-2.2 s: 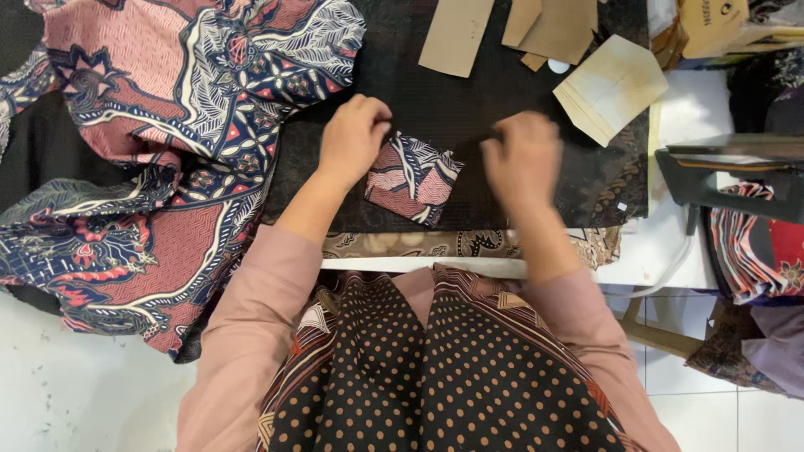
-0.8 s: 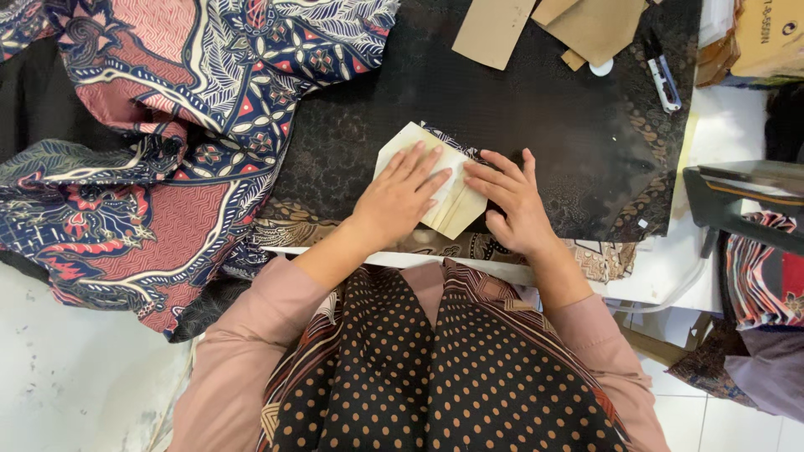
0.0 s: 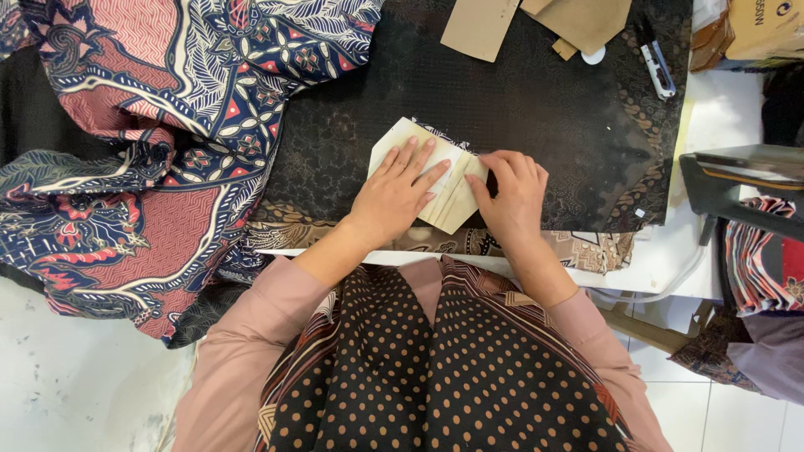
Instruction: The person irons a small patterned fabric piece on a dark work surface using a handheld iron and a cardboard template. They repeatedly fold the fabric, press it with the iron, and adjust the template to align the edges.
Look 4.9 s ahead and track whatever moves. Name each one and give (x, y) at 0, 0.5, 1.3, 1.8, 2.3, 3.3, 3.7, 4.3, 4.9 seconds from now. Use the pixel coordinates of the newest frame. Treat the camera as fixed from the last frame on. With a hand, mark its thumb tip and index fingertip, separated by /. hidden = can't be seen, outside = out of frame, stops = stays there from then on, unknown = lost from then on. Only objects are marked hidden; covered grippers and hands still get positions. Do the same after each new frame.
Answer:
cream cardboard pocket template: (425, 175) (423, 174) (420, 174) (413, 172) (424, 175) (415, 182) (417, 129) (472, 59) (472, 59)
small patterned fabric piece: (440, 134) (440, 134) (441, 135) (431, 131) (462, 144) (440, 147) (423, 196) (441, 180) (447, 184)
left hand: (432, 196)/(448, 161) (433, 196)/(450, 161) (432, 190)/(448, 160) (437, 184)/(457, 144) (449, 176)/(450, 144) (386, 150)/(378, 111) (368, 99)/(363, 75) (467, 151)/(468, 145) (460, 156)/(467, 152)
right hand: (470, 177)/(480, 162) (466, 172)/(469, 157) (471, 160)/(477, 153) (471, 161)/(474, 153) (470, 170)/(482, 154) (476, 161)/(483, 152) (474, 161)/(475, 154) (486, 158)/(489, 154) (485, 163)/(484, 157)

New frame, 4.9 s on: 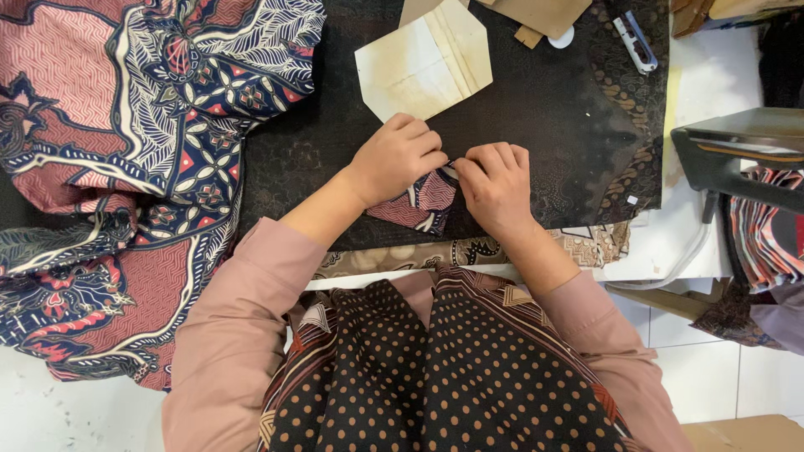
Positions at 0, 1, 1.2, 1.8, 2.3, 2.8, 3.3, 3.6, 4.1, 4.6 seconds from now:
small patterned fabric piece: (421, 198) (418, 199) (418, 202) (403, 186) (402, 183) (401, 185) stops
left hand: (431, 166)/(438, 160) (433, 164)/(436, 159) (433, 168)/(437, 158) (435, 208)/(437, 164) (446, 207)/(440, 159) stops
right hand: (460, 168)/(457, 165) (460, 169)/(459, 162) (461, 174)/(457, 162) (474, 188)/(462, 164) (476, 189)/(463, 164) (477, 190)/(464, 161) (480, 189)/(464, 166) (480, 189)/(463, 166) (644, 179)/(738, 217) (727, 145)/(757, 152)

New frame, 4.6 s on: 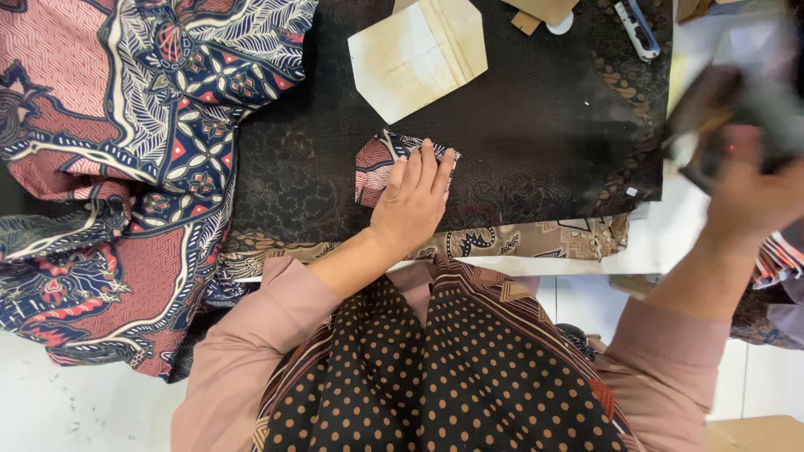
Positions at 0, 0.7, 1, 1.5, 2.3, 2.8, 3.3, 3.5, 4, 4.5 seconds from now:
small patterned fabric piece: (394, 172) (395, 173) (419, 189) (416, 184) (416, 185) (411, 178) (411, 181) (413, 181) (408, 174) (405, 178)
grey and chrome clothes iron: (741, 126) (555, 165) (549, 155) (543, 144) (532, 142) (533, 144) (532, 147) (537, 151) (559, 160) (559, 160)
left hand: (444, 187)/(446, 147) (440, 193)/(442, 153) (414, 156)/(428, 136) (413, 144)/(418, 139) (411, 144)/(421, 136) (402, 132)/(410, 135) (404, 140)/(409, 133) (405, 141)/(411, 130) (381, 118)/(388, 108) (391, 137)/(395, 127)
right hand: (733, 124)/(764, 131) (499, 171)/(549, 161) (493, 167)/(543, 156) (493, 166)/(543, 156) (481, 163)/(529, 149) (480, 162)/(527, 148) (479, 161)/(524, 146) (482, 166)/(530, 153) (441, 157)/(441, 127) (445, 127)/(431, 91)

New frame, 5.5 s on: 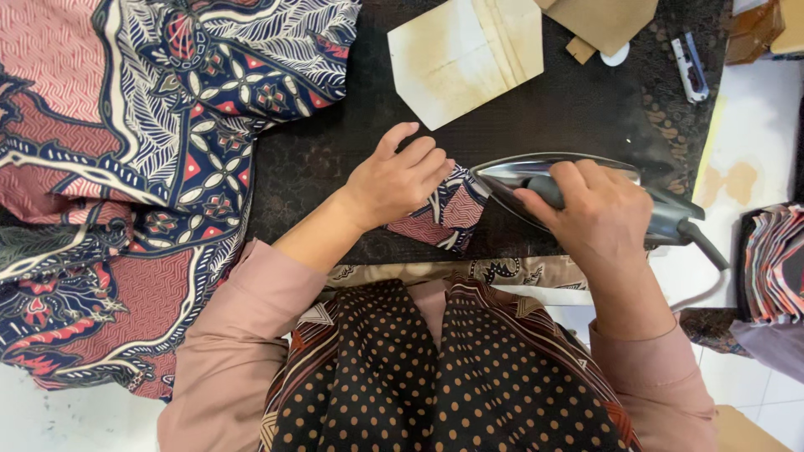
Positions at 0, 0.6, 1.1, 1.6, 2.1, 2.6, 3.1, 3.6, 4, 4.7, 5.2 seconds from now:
grey and chrome clothes iron: (584, 201) (577, 200) (569, 197) (564, 196) (560, 194) (559, 193) (556, 190) (550, 189) (565, 202) (586, 217) (591, 217)
left hand: (439, 174)/(446, 161) (434, 164)/(448, 157) (430, 170)/(440, 161) (429, 165)/(438, 161) (418, 158)/(421, 151) (418, 159)/(419, 157) (414, 160)/(422, 150) (417, 152)/(427, 143) (419, 165)/(421, 155) (452, 210)/(461, 167) (451, 215)/(455, 170)
right hand: (521, 194)/(558, 185) (511, 190)/(551, 190) (505, 189)/(545, 190) (498, 188)/(539, 189) (496, 186)/(534, 187) (495, 185)/(534, 186) (489, 185)/(528, 182) (483, 183)/(520, 181) (500, 193)/(537, 193) (528, 214)/(566, 207) (536, 207)/(574, 201)

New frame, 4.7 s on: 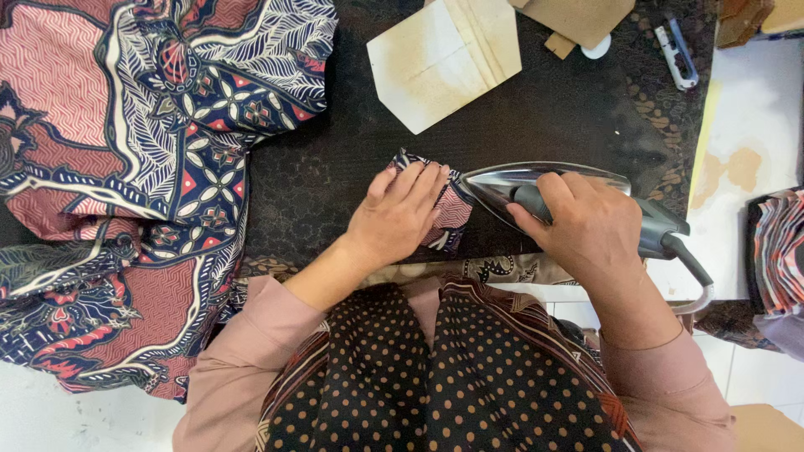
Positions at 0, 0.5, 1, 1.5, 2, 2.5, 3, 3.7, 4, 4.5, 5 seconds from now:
small patterned fabric piece: (435, 205) (433, 201) (414, 207) (410, 196) (408, 196) (403, 203) (419, 202) (429, 203) stops
grey and chrome clothes iron: (572, 207) (576, 205) (611, 188) stops
left hand: (438, 209)/(442, 166) (437, 214)/(437, 169) (384, 166)/(388, 147) (396, 144)/(397, 141) (383, 168)/(396, 147) (376, 172)/(391, 151) (379, 179)/(391, 151) (417, 207)/(425, 163) (430, 219)/(429, 173) (432, 218)/(431, 170) (427, 214)/(429, 172)
right hand: (511, 207)/(547, 198) (518, 200)/(555, 192) (455, 207)/(451, 181) (434, 197)/(436, 165) (429, 201)/(436, 163) (411, 194)/(410, 155) (506, 195)/(524, 166) (434, 215)/(448, 177) (436, 216)/(449, 178) (436, 216)/(450, 173) (444, 217)/(457, 179)

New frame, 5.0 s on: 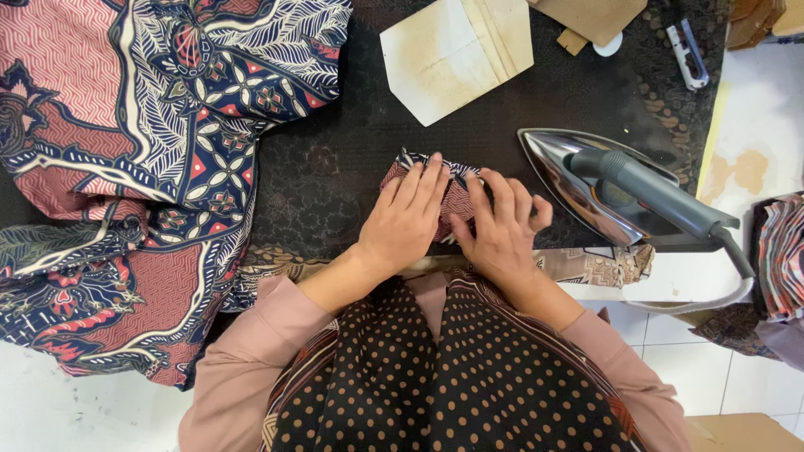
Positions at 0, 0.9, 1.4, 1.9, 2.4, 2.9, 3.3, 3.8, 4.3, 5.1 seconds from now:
small patterned fabric piece: (446, 197) (443, 194) (442, 194) (443, 194) (452, 206) (441, 210) (442, 209) (433, 195) (431, 192) (426, 191)
grey and chrome clothes iron: (622, 188) (622, 188) (622, 188) (603, 191) (622, 185) stops
left hand: (438, 209)/(443, 166) (442, 208)/(444, 165) (440, 210)/(442, 165) (440, 213)/(444, 173) (449, 175)/(460, 156) (455, 174)/(461, 159) (452, 174)/(458, 162) (448, 207)/(454, 164) (453, 206)/(458, 166) (452, 207)/(466, 165)
right hand: (455, 213)/(470, 174) (457, 202)/(464, 169) (524, 193)/(553, 162) (558, 185)/(605, 183) (478, 187)/(482, 164) (478, 173)/(477, 163) (480, 178)/(472, 165) (484, 198)/(477, 170) (489, 199)/(483, 174) (490, 199)/(484, 172)

